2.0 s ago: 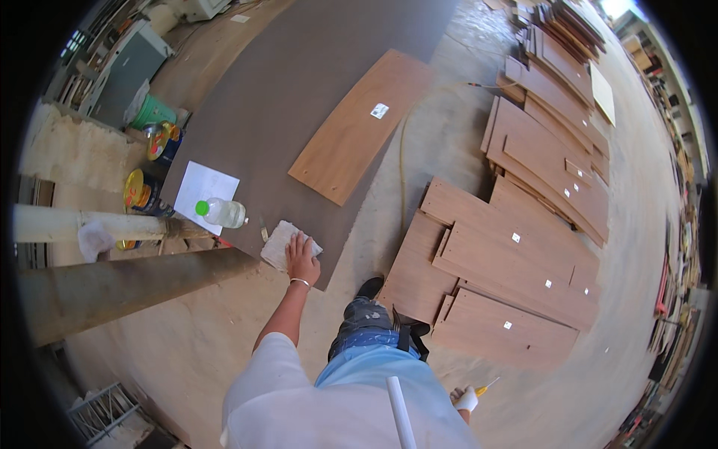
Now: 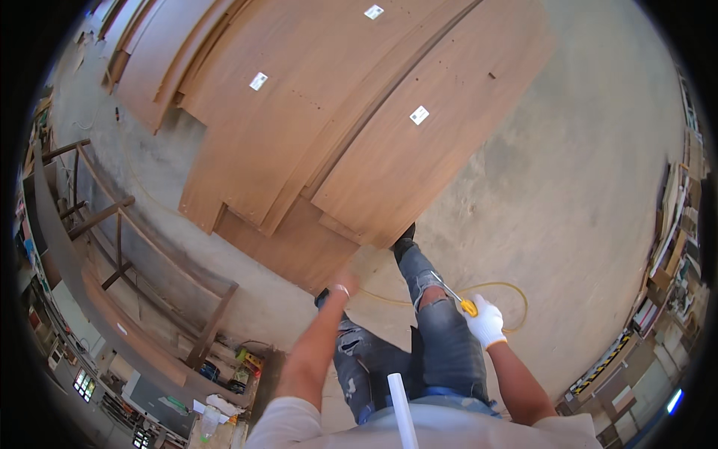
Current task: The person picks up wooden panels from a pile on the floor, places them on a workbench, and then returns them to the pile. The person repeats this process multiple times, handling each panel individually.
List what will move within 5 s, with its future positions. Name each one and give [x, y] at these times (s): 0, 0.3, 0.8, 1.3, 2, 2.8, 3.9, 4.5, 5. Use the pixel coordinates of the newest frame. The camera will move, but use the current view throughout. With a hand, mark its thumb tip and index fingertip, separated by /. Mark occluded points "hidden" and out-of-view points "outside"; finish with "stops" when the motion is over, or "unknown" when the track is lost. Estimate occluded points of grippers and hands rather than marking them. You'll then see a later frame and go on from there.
yellow air blow gun with hose: [468, 306] [472, 306] [470, 269] [555, 122] [467, 221] [447, 220] [372, 215] [469, 315] [450, 310]
long wooden panel: [432, 118] [445, 114] [452, 114] [462, 111] [490, 146] [464, 166] [420, 146] [379, 165] [380, 156]
left hand: [356, 274]/[348, 261] [357, 178]/[335, 161] [353, 205]/[341, 198] [299, 279]/[288, 274] [312, 314]/[300, 314] [313, 281]/[311, 291] [347, 288]/[335, 287] [345, 263]/[339, 259] [346, 264]/[339, 259]
right hand: [465, 309]/[473, 302] [469, 310]/[473, 308] [469, 271]/[476, 270] [545, 128]/[540, 140] [463, 233]/[466, 229] [430, 233]/[437, 226] [385, 223]/[391, 214] [471, 321]/[475, 313] [452, 316]/[457, 309]

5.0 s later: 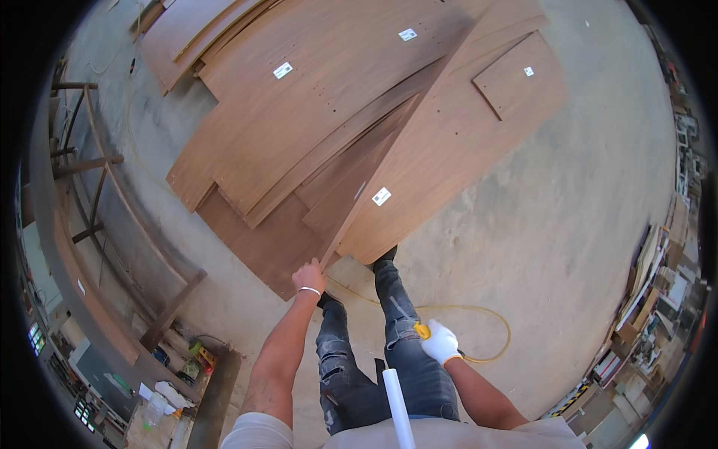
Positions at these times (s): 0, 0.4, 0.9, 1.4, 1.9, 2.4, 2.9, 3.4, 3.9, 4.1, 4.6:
yellow air blow gun with hose: [422, 330] [421, 335] [436, 315] [534, 187] [403, 329] [447, 276] [447, 244] [362, 196] [172, 236] [108, 289] [59, 306]
long wooden panel: [376, 166] [394, 133] [387, 117] [349, 161] [327, 199] [302, 207] [325, 258] [289, 338] [229, 348] [207, 365] [134, 329]
left hand: [321, 271]/[315, 264] [351, 215]/[342, 209] [364, 166]/[352, 163] [312, 263]/[297, 262] [306, 302]/[291, 301] [297, 297]/[284, 297] [327, 327]/[313, 326] [290, 371]/[286, 364] [210, 385]/[211, 380] [189, 408]/[187, 402] [136, 390]/[120, 381]
right hand: [423, 336]/[429, 330] [424, 341]/[428, 334] [438, 316]/[441, 312] [527, 190]/[521, 202] [418, 332]/[421, 324] [453, 285]/[458, 286] [444, 253]/[452, 253] [334, 225]/[347, 205] [177, 264]/[193, 250] [120, 310]/[123, 292] [71, 321]/[67, 308]

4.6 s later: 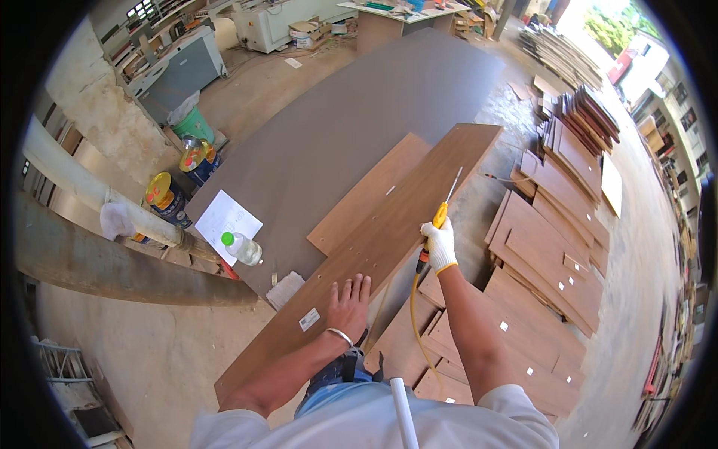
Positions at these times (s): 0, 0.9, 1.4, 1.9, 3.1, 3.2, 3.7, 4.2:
yellow air blow gun with hose: [440, 214] [427, 277] [413, 376] [420, 384] [421, 386] [421, 386] [418, 389] [424, 392]
long wooden panel: [359, 260] [363, 216] [362, 221] [355, 228] [351, 218] stops
white cloth rag: [286, 290] hidden hidden hidden [301, 306] [302, 306] [304, 304] [315, 317]
left hand: [361, 302]/[365, 278] [379, 226]/[380, 208] [402, 226]/[404, 214] [292, 315]/[292, 305] [310, 329]/[312, 313] [310, 324]/[311, 306] [316, 309]/[314, 306] [332, 339]/[330, 329]
right hand: [424, 227]/[432, 221] [419, 288]/[421, 278] [405, 385]/[407, 378] [411, 394]/[412, 385] [414, 396]/[415, 387] [414, 396]/[415, 388] stops

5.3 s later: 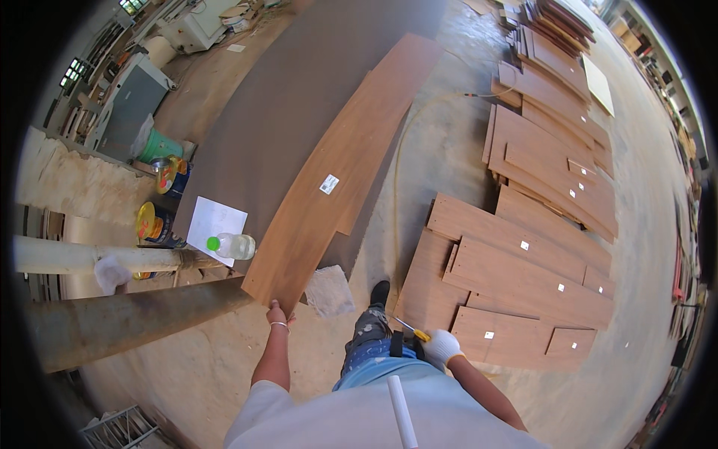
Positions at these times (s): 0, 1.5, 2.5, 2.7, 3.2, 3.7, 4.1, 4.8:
yellow air blow gun with hose: [421, 335] [431, 150] [367, 274] [359, 293] [543, 208] [529, 240] [517, 268] [468, 375]
long wooden panel: [334, 175] [340, 176] [333, 184] [333, 183] [333, 181] [351, 142] stops
white cloth rag: [329, 291] [329, 291] [329, 291] [329, 291] [329, 291] [329, 306] [322, 289] [329, 285]
left hand: [273, 296]/[281, 304] [282, 304]/[288, 309] [284, 308]/[295, 310] [279, 308]/[293, 309] [283, 313]/[300, 314] [326, 318]/[328, 318] [318, 296]/[320, 295] [323, 286]/[323, 284]
right hand: [419, 341]/[426, 338] [432, 164]/[440, 172] [375, 284]/[384, 278] [367, 300]/[376, 293] [524, 211]/[525, 209] [518, 245]/[518, 250] [508, 277]/[510, 273] [466, 382]/[467, 380]

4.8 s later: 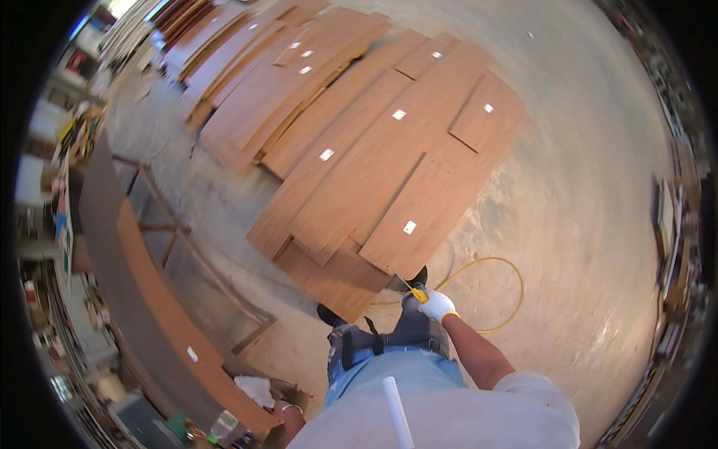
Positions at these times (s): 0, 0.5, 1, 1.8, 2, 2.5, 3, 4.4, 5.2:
yellow air blow gun with hose: [418, 295] [460, 312] [464, 313] [467, 323] [470, 336] [499, 288] [554, 303] [499, 294] [492, 275]
medium wooden panel: [417, 214] [417, 214] [421, 217] [430, 223] [459, 232] [468, 252] [479, 266] [389, 205] [368, 235]
left hand: [270, 382]/[273, 378] [370, 281]/[364, 278] [383, 262]/[360, 249] [408, 245]/[411, 249] [442, 253]/[449, 254] [463, 284]/[467, 282] [421, 264]/[431, 260] [390, 226]/[377, 228] [372, 247]/[367, 257]
right hand: [422, 304]/[427, 297] [458, 313]/[463, 313] [456, 315]/[458, 311] [462, 327]/[468, 320] [463, 339]/[469, 334] [487, 287]/[493, 286] [538, 307]/[546, 296] [493, 300]/[497, 304] [493, 282]/[496, 285]

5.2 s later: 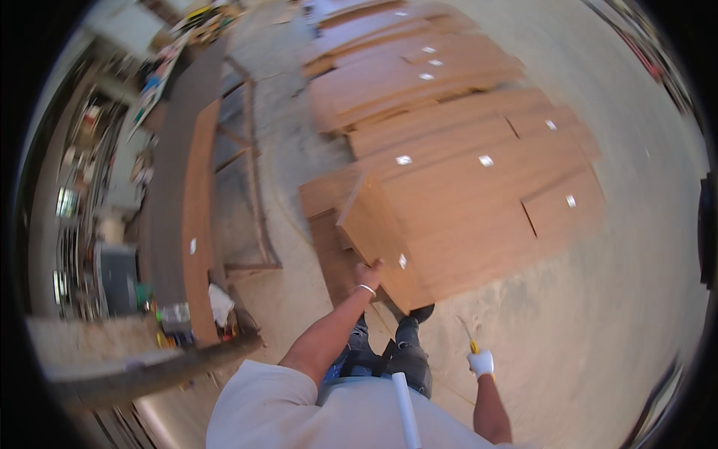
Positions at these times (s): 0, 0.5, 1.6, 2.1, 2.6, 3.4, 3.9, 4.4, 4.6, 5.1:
yellow air blow gun with hose: [473, 348] [448, 314] [451, 312] [446, 342] [462, 370] [512, 372] [544, 341] [543, 347] [538, 362] [549, 354]
medium wooden panel: [384, 245] [336, 246] [190, 219] [190, 220] [190, 220] hidden hidden hidden hidden hidden
small wooden panel: [562, 204] [562, 204] [562, 204] [562, 204] [562, 204] [562, 204] [562, 203] [533, 237] [526, 244] [546, 245]
left hand: [383, 258]/[374, 264] [335, 263]/[339, 261] [197, 242]/[201, 238] [218, 238]/[224, 235] [358, 288]/[361, 292] [467, 256]/[464, 259] [527, 217]/[518, 194] [508, 291]/[494, 276] [510, 300]/[491, 294] [528, 283]/[525, 285]
right hand: [469, 354]/[471, 359] [443, 328]/[446, 329] [440, 321]/[443, 317] [437, 351]/[442, 348] [457, 376]/[463, 372] [510, 373]/[511, 372] [541, 340]/[542, 337] [541, 348]/[541, 343] [536, 363]/[537, 357] [546, 355]/[545, 357]

